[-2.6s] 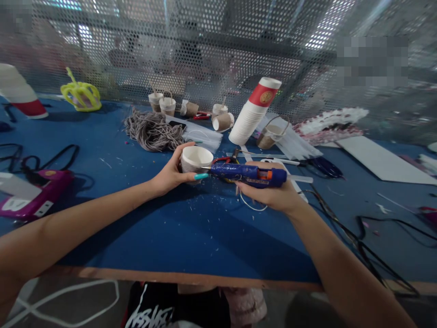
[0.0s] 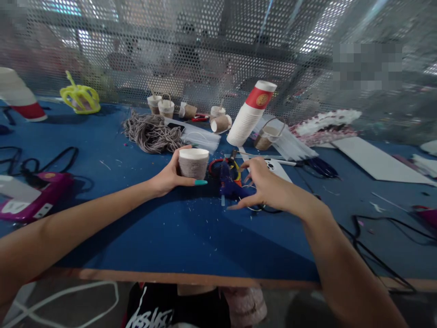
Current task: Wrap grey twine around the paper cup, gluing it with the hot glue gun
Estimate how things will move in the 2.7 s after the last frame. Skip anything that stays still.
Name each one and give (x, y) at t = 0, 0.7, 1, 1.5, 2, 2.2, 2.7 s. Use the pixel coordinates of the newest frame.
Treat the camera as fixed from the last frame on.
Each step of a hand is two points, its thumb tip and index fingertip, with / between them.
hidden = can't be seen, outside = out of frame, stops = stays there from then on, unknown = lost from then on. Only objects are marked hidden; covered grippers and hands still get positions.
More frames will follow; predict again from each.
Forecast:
left hand: (199, 184)/(193, 147) (200, 192)/(200, 149) (200, 191)/(199, 149) (201, 191)/(198, 149) (200, 184)/(194, 152) (198, 184)/(199, 161) (201, 184)/(203, 164)
right hand: (226, 198)/(240, 173) (208, 177)/(208, 189) (207, 179)/(207, 189) (207, 178)/(208, 189) (217, 172)/(220, 178) (209, 180)/(215, 166) (205, 189)/(201, 166)

